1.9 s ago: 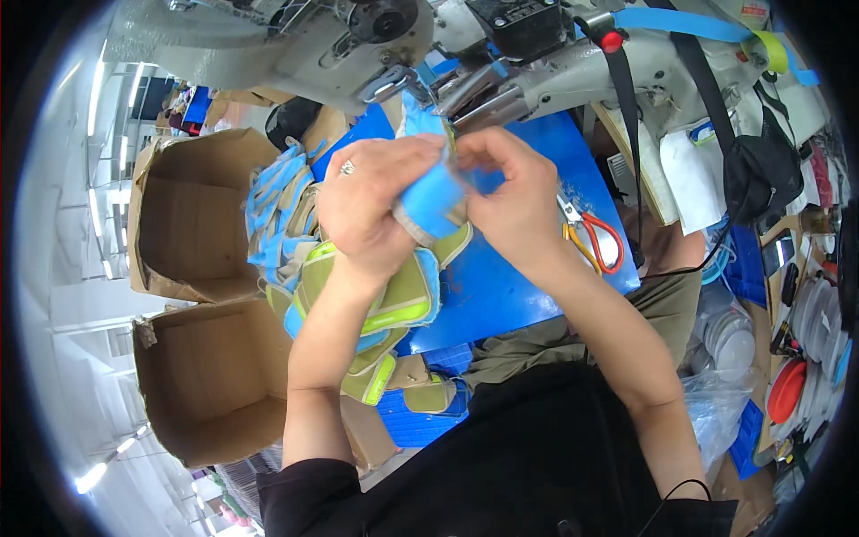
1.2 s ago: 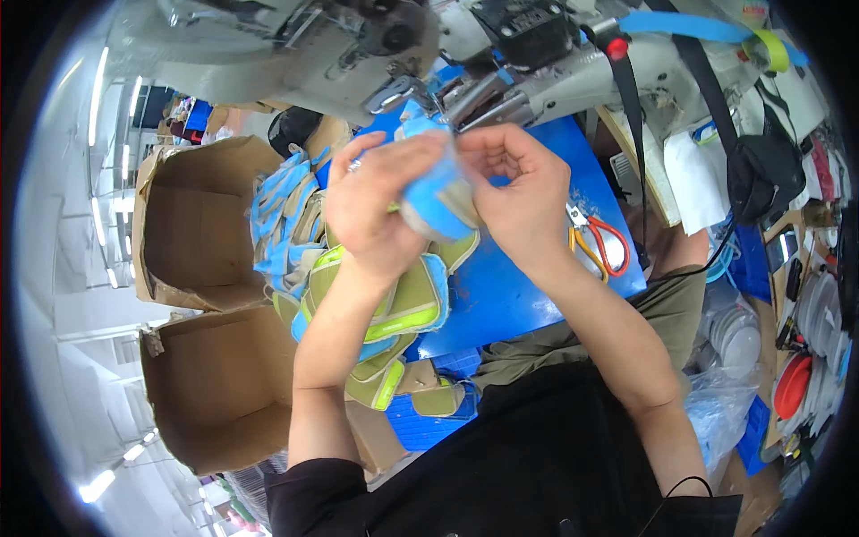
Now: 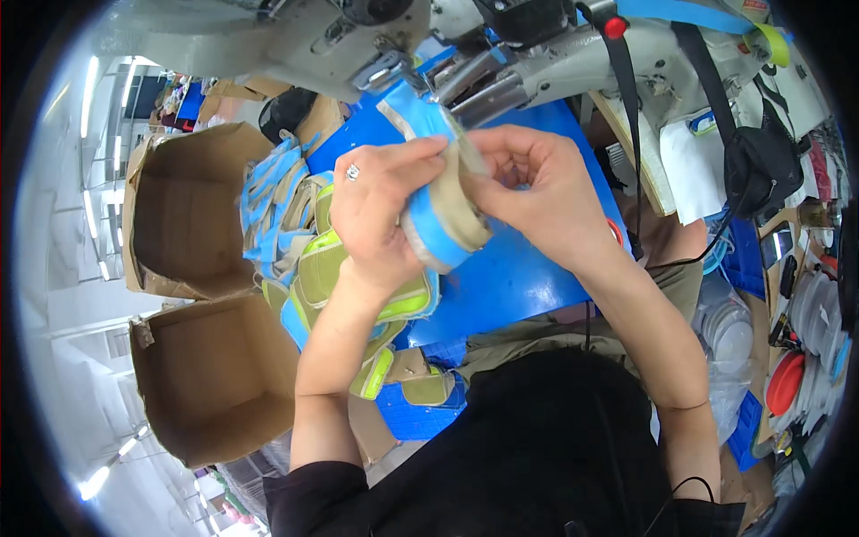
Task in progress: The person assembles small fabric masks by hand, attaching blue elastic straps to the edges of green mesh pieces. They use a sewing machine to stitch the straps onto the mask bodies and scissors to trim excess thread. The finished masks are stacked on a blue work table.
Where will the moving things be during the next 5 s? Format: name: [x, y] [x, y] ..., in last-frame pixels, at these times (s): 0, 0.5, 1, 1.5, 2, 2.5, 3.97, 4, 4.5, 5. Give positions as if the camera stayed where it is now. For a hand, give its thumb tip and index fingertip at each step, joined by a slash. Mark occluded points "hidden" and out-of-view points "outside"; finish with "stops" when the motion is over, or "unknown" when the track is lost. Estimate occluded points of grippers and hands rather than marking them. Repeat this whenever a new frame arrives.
blue and green mesh fabric pouch: [438, 185] [412, 184] [427, 191] [441, 166] [403, 156] [404, 167] [433, 154] [432, 155] [437, 162] [443, 168]
left hand: [463, 188]/[440, 161] [423, 169]/[426, 143] [458, 193]/[439, 152] [454, 171]/[438, 143] [405, 139]/[389, 116] [409, 131]/[409, 128] [425, 138]/[429, 119] [429, 139]/[428, 119] [445, 136]/[431, 112] [445, 133]/[429, 108]
right hand: [467, 184]/[460, 153] [468, 182]/[462, 150] [466, 166]/[461, 152] [466, 154]/[457, 146] [463, 143]/[452, 131] [462, 148]/[452, 133] [450, 154]/[461, 136] [451, 154]/[463, 136] [459, 150]/[464, 135] [457, 151]/[457, 132]

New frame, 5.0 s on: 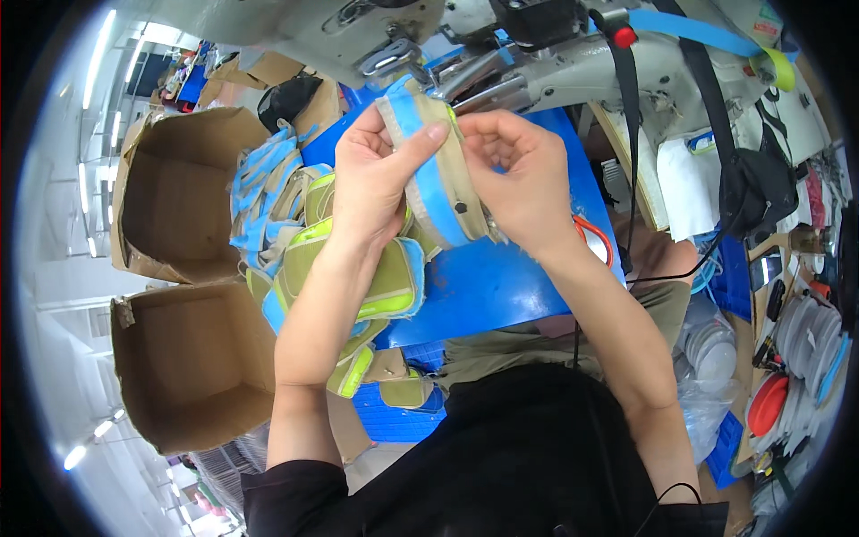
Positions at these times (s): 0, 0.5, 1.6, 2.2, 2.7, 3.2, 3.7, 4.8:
blue and green mesh fabric pouch: [438, 166] [448, 176] [414, 185] [430, 182] [436, 177] [438, 175] [444, 169] [431, 143]
left hand: [443, 130]/[429, 105] [456, 124]/[427, 89] [388, 159]/[401, 148] [421, 187]/[435, 180] [420, 187]/[438, 179] [459, 182]/[472, 176] [471, 177]/[479, 174] [449, 134]/[453, 128]
right hand: [453, 150]/[454, 131] [469, 160]/[464, 146] [471, 189]/[479, 161] [528, 270]/[530, 267] [542, 238]/[546, 205] [493, 213]/[485, 192] [497, 216]/[487, 200] [469, 151]/[460, 138]

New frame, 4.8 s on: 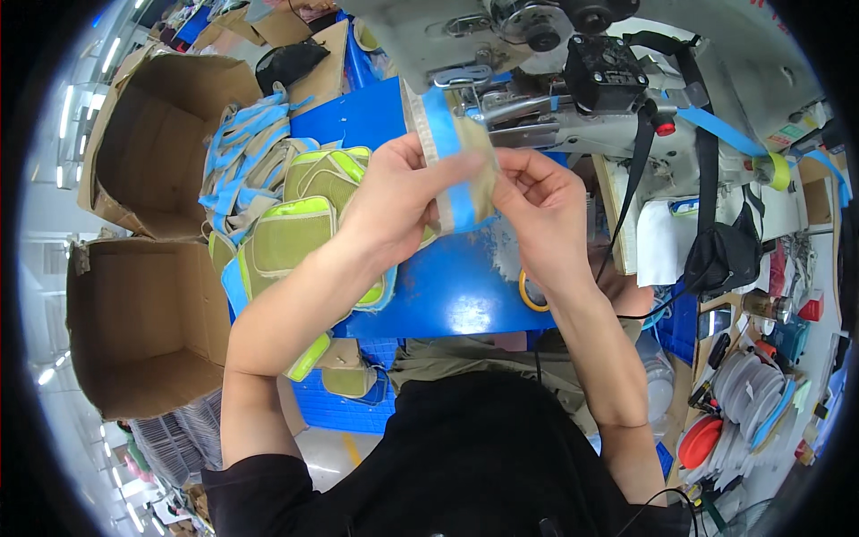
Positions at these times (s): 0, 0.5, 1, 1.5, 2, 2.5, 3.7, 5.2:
left hand: [476, 156]/[476, 148] [470, 134]/[471, 128] [463, 156]/[462, 134] [478, 161]/[469, 131] [462, 132]/[458, 112] [458, 132]/[459, 111] [454, 142]/[457, 126] [472, 133]/[476, 134]

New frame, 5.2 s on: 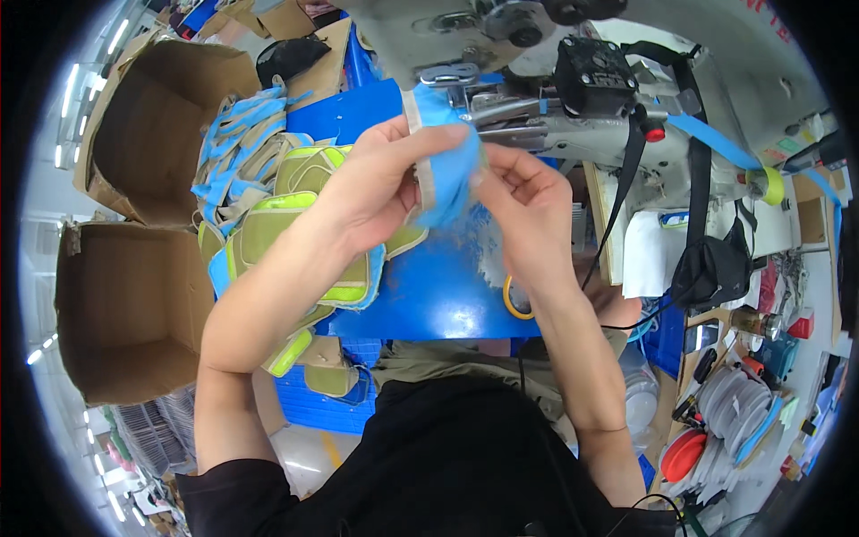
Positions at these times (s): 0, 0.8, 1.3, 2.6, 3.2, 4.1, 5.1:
blue and green mesh fabric pouch: [443, 154] [436, 154] [433, 148] [436, 149] [432, 167] [428, 165] [447, 190]
left hand: [458, 133]/[462, 134] [447, 159]/[458, 158] [452, 145]/[455, 133] [435, 139]/[444, 131] [438, 121]/[445, 111] [426, 139]/[439, 127] [432, 120]/[440, 113]
right hand: [470, 175]/[466, 154] [469, 194]/[475, 172] [462, 170]/[470, 151] [465, 172]/[469, 152] [463, 162]/[464, 150] [432, 189]/[453, 158] [458, 181]/[457, 155]

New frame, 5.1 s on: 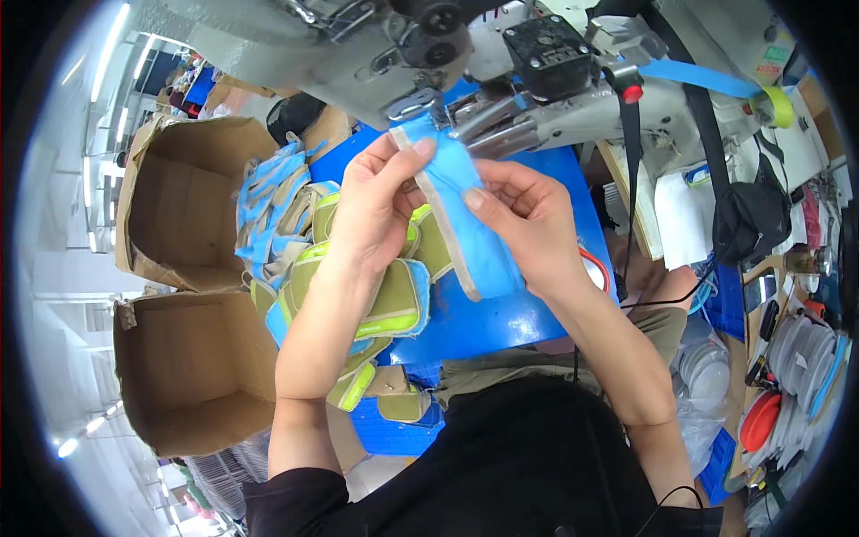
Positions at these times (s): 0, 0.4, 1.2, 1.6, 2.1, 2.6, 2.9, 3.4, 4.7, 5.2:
blue and green mesh fabric pouch: [460, 208] [454, 210] [460, 204] [462, 206] [455, 205] [449, 192] [454, 144] [435, 136] [462, 250] [442, 284]
scissors with red and yellow handles: [591, 266] [591, 266] [591, 266] [591, 266] [591, 266] [591, 266] [591, 266] [591, 266] [571, 284] [483, 299]
left hand: [426, 147]/[434, 137] [442, 178]/[444, 165] [479, 199]/[463, 173] [426, 158]/[435, 152] [410, 104]/[424, 99] [407, 81]/[423, 73] [393, 67]/[413, 66] [446, 146]/[463, 161] [398, 253]/[416, 244] [398, 266]/[419, 254]
right hand: [468, 196]/[462, 172] [474, 222]/[470, 199] [546, 151]/[550, 152] [464, 184]/[457, 170] [468, 176]/[456, 165] [477, 178]/[466, 165] [509, 183]/[506, 152] unknown

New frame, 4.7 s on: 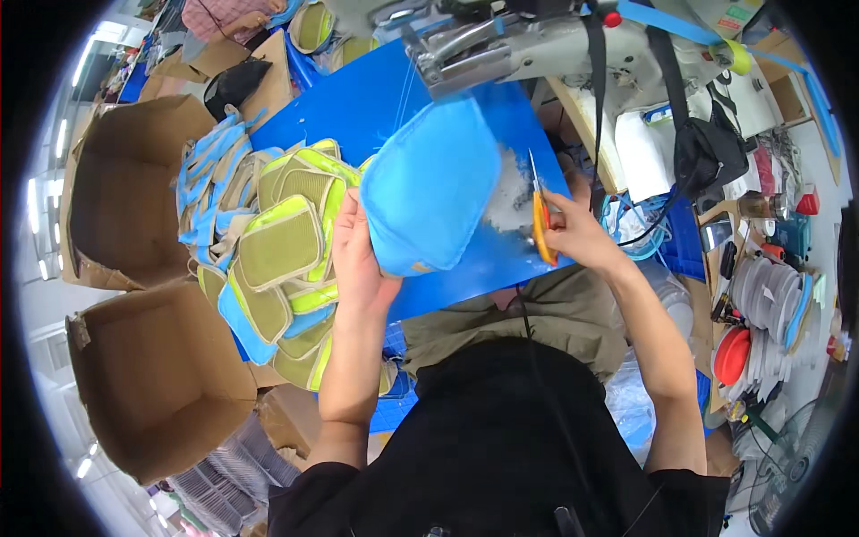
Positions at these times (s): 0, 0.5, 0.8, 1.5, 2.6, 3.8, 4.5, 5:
blue and green mesh fabric pouch: [428, 185] [410, 223] [428, 257] [483, 275] [504, 313] [542, 284] [544, 290] [556, 230]
scissors with red and yellow handles: [541, 215] [474, 213] [523, 209] [519, 195] stops
left hand: [360, 195]/[378, 183] [361, 209]/[381, 193] [459, 274]/[463, 261] [444, 231]/[447, 214] [499, 345]/[502, 319] [524, 265]/[517, 257] [511, 281]/[523, 280] [470, 213]/[485, 186]
right hand: [543, 235]/[542, 191] [470, 243]/[482, 182] [517, 216]/[533, 181] [525, 250]/[521, 236] [525, 294]/[548, 293] [569, 238]/[578, 262] [590, 229]/[595, 249] [627, 180]/[607, 155]

